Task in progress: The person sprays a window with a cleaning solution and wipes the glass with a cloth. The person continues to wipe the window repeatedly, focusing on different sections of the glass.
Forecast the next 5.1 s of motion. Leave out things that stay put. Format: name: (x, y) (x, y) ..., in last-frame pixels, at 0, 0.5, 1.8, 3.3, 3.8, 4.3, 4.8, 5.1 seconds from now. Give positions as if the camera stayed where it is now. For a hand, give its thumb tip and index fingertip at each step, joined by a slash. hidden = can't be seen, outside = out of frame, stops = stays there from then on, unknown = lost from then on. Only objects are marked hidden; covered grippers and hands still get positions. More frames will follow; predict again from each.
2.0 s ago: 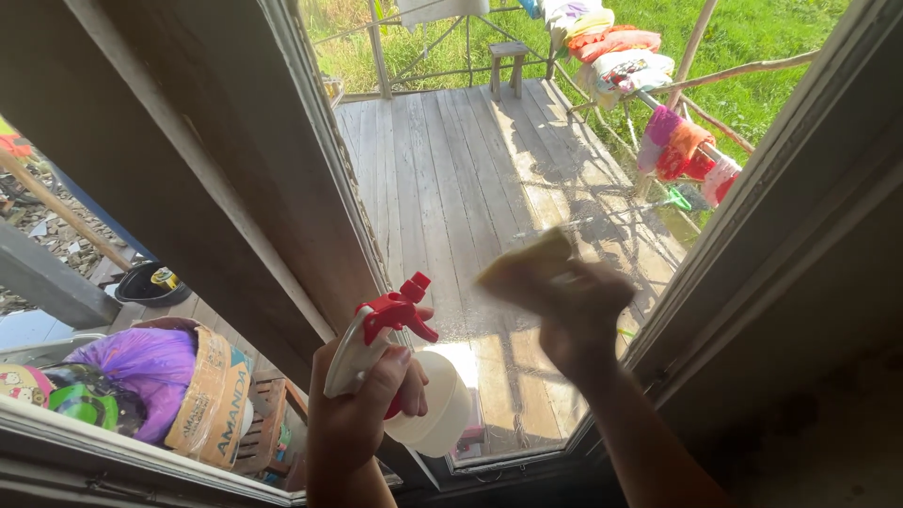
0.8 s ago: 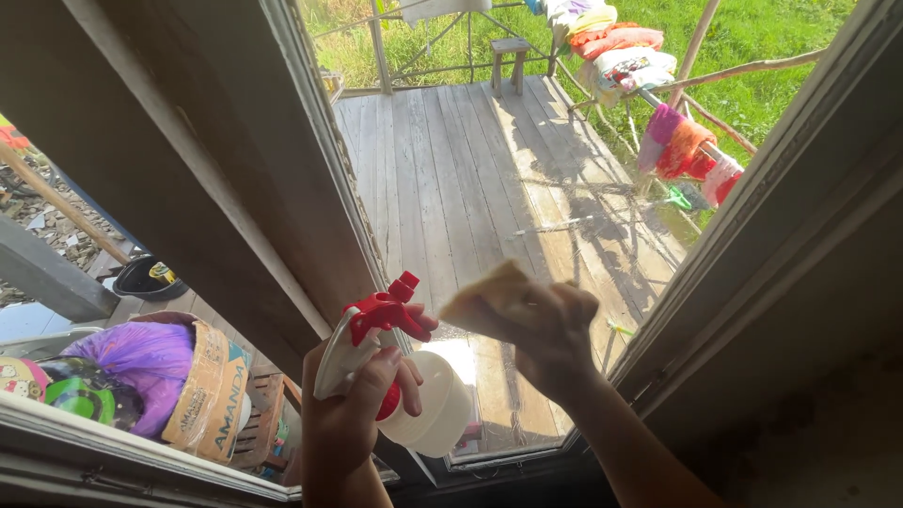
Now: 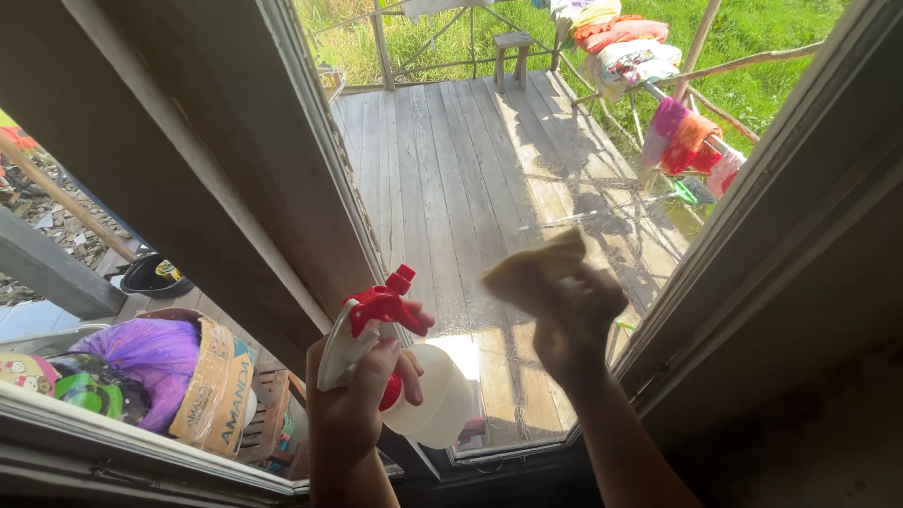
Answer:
white spray bottle with red trigger: (395, 363) (393, 373) (389, 377) (401, 369) (393, 312) (387, 300) (389, 296) (394, 303)
pale yellow cloth: (540, 274) (481, 220) (636, 151) (597, 164) (656, 174) (568, 209) (590, 189) (575, 112)
left hand: (385, 359)/(404, 305) (388, 371)/(404, 329) (384, 377)/(397, 320) (395, 365)/(416, 316) (391, 294)/(409, 240) (384, 288)/(418, 235) (396, 287)/(423, 235) (399, 302)/(433, 254)
right hand: (550, 270)/(520, 278) (504, 220)/(498, 233) (615, 185)/(664, 132) (577, 199)/(595, 161) (629, 197)/(689, 170) (587, 231)/(581, 231) (604, 223)/(620, 187) (573, 143)/(591, 112)

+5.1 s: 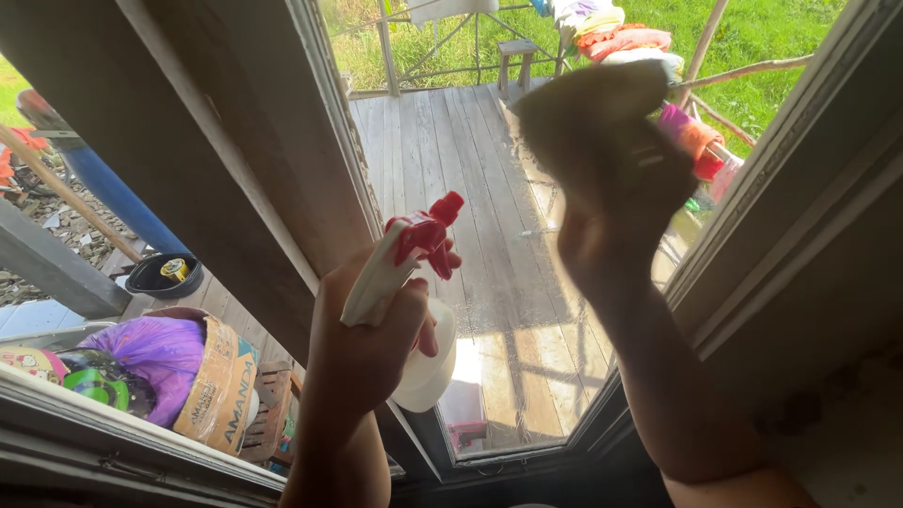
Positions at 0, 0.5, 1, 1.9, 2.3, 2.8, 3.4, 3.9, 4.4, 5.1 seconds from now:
white spray bottle with red trigger: (408, 299) (397, 321) (398, 328) (386, 335) (389, 328) (395, 353) stops
pale yellow cloth: (587, 116) (579, 200) (502, 266) (634, 165) (483, 269) (636, 115) (659, 146) (576, 226) (514, 266) (508, 280)
left hand: (413, 298)/(446, 252) (393, 322)/(428, 287) (393, 325)/(420, 275) (379, 334)/(406, 286) (383, 323)/(409, 275) (393, 353)/(423, 307) (389, 350)/(413, 307) (388, 354)/(417, 311) (392, 352)/(416, 308) (392, 347)/(415, 298)
right hand: (584, 146)/(604, 115) (603, 224)/(623, 236) (515, 270)/(485, 270) (621, 196)/(656, 162) (475, 285)/(468, 275) (605, 155)/(627, 134) (638, 159)/(669, 129) (589, 249)/(582, 231) (532, 261)/(521, 282) (533, 277)/(522, 291)

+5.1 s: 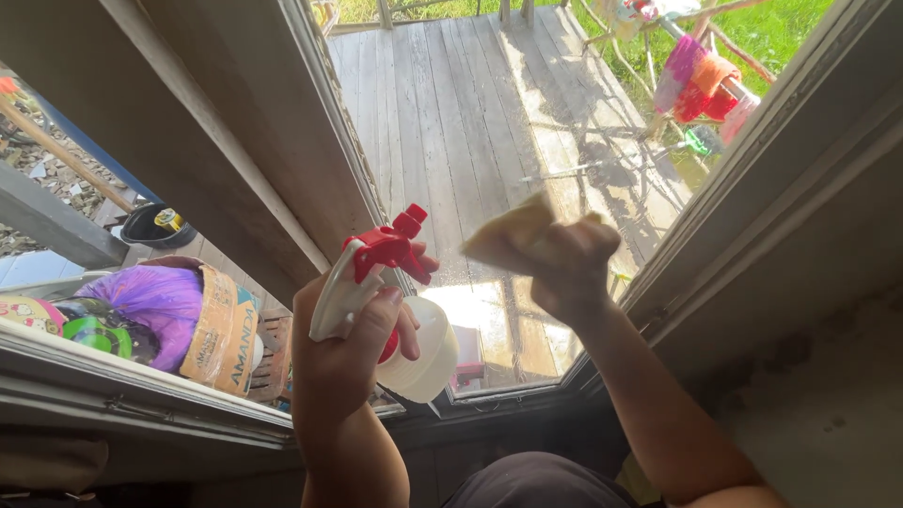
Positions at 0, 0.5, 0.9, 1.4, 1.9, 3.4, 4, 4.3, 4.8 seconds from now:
white spray bottle with red trigger: (391, 310) (392, 314) (389, 315) (405, 311) (397, 292) (400, 271) (399, 272) (396, 288) (385, 300)
pale yellow cloth: (512, 236) (548, 171) (681, 125) (484, 245) (589, 108) (637, 127) (636, 150) (559, 134) (583, 29)
left hand: (388, 308)/(411, 256) (391, 315)/(410, 260) (387, 314)/(406, 263) (407, 308)/(433, 280) (394, 291)/(415, 237) (397, 268)/(423, 203) (394, 267)/(421, 203) (392, 279)/(419, 241) (382, 301)/(413, 247)
right hand: (539, 232)/(527, 247) (563, 185)/(566, 206) (678, 149)/(695, 113) (471, 245)/(481, 245) (589, 153)/(587, 118) (635, 171)/(648, 144) (643, 190)/(640, 177) (575, 172)/(552, 163) (590, 99)/(603, 68)

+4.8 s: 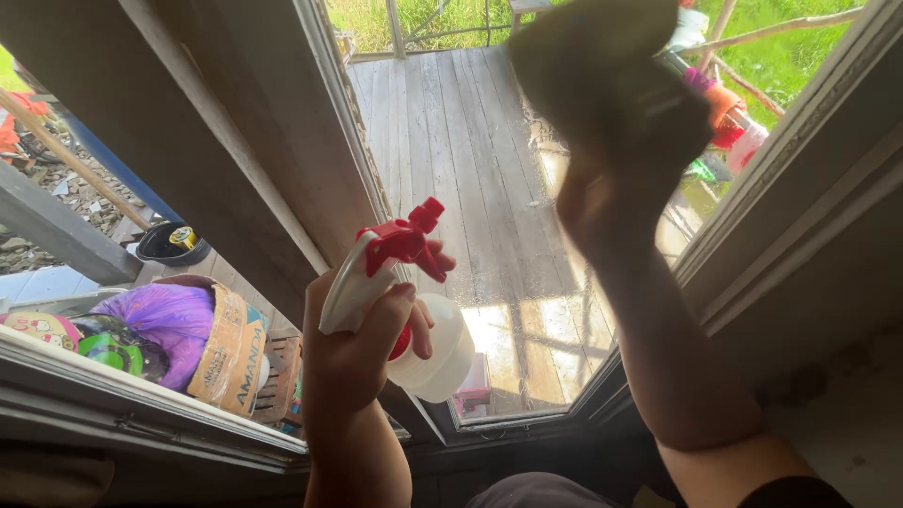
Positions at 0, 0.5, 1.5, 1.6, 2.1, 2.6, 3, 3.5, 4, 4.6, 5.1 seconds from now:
white spray bottle with red trigger: (401, 308) (397, 312) (406, 313) (409, 312) (428, 313) (423, 320) (421, 314) (410, 333) (403, 335) (403, 332) (411, 331)
pale yellow cloth: (590, 59) (653, 71) (555, 215) (611, 201) (493, 200) (696, 111) (502, 250) (550, 150) (658, 95) (693, 104) (624, 194)
left hand: (398, 309)/(429, 258) (396, 311)/(423, 269) (401, 310)/(424, 256) (405, 311)/(429, 264) (423, 307)/(443, 251) (420, 315)/(437, 253) (417, 309)/(444, 278) (409, 331)/(439, 285) (405, 335)/(422, 273) (401, 331)/(416, 268) (409, 332)/(431, 273)
right hand: (596, 123)/(608, 95) (645, 98)/(673, 51) (565, 222)/(541, 207) (613, 224)/(612, 207) (510, 215)/(518, 202) (657, 141)/(702, 107) (506, 252)/(509, 259) (568, 172)/(582, 211) (639, 160)/(691, 99) (678, 161)/(740, 99) (630, 237)/(626, 193)

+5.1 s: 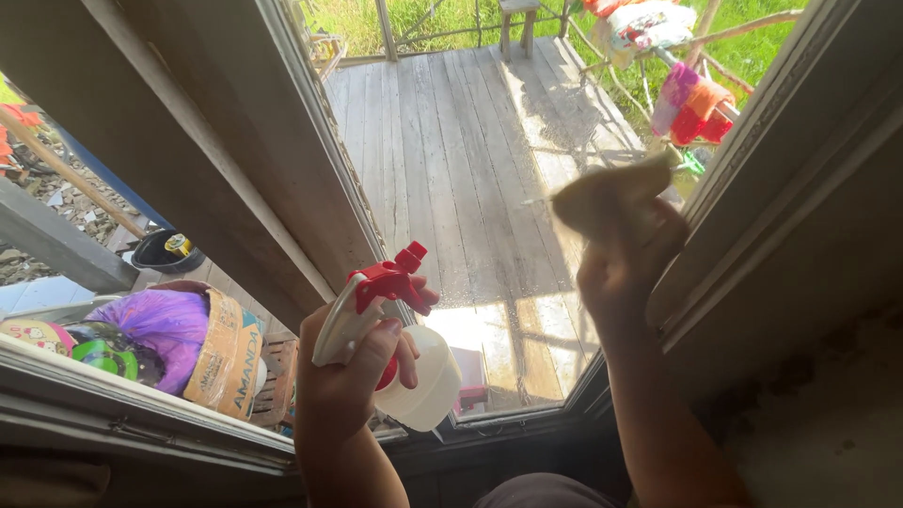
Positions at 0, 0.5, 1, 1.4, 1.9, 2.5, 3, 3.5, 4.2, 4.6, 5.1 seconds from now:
white spray bottle with red trigger: (389, 343) (388, 345) (389, 356) (392, 353) (388, 352) (422, 346) (410, 347) (401, 346) stops
pale yellow cloth: (607, 198) (485, 263) (583, 175) (570, 237) (480, 274) (490, 249) (600, 169) (633, 215) (650, 187) (489, 296) (499, 232)
left hand: (388, 343)/(410, 284) (385, 343)/(407, 288) (388, 353)/(404, 297) (388, 352)/(403, 290) (384, 345)/(411, 305) (420, 341)/(451, 304) (405, 345)/(427, 299) stops
right hand: (614, 240)/(608, 196) (484, 264)/(493, 257) (565, 209)/(563, 191) (568, 241)/(553, 242) (489, 270)/(486, 278) (480, 270)/(475, 278) (566, 202)/(562, 167) (625, 239)/(634, 190) (612, 226)/(666, 167) (485, 288)/(463, 285) (511, 247)/(516, 271)

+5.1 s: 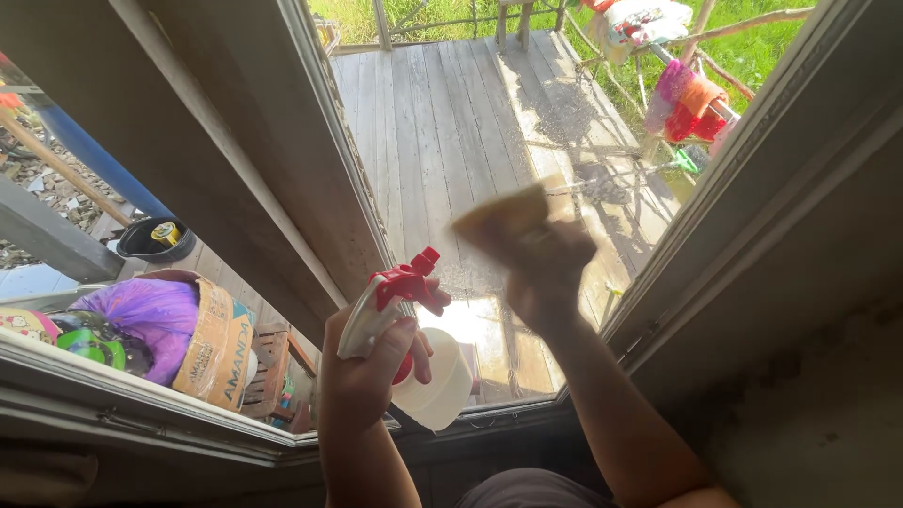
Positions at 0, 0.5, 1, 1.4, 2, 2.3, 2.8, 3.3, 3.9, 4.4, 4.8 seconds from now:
white spray bottle with red trigger: (406, 344) (406, 347) (393, 347) (395, 341) (392, 341) (391, 341) (399, 335) (401, 335) (442, 346) (438, 333) (437, 332)
pale yellow cloth: (502, 226) (617, 176) (586, 196) (457, 268) (467, 223) (563, 241) (475, 270) (608, 215) (661, 189) (503, 305) (629, 184)
left hand: (402, 339)/(428, 292) (400, 344)/(430, 303) (388, 342)/(412, 299) (392, 337)/(417, 289) (390, 335)/(414, 294) (390, 338)/(414, 292) (399, 331)/(420, 291) (400, 337)/(420, 290) (439, 341)/(469, 321) (439, 324)/(464, 303) (435, 324)/(465, 293)
right hand: (514, 240)/(519, 265) (593, 218)/(621, 174) (582, 220)/(578, 203) (450, 267)/(465, 275) (503, 239)/(491, 231) (572, 234)/(534, 239) (470, 274)/(487, 267) (605, 223)/(603, 197) (644, 207)/(652, 164) (495, 309)/(506, 295) (613, 206)/(620, 177)

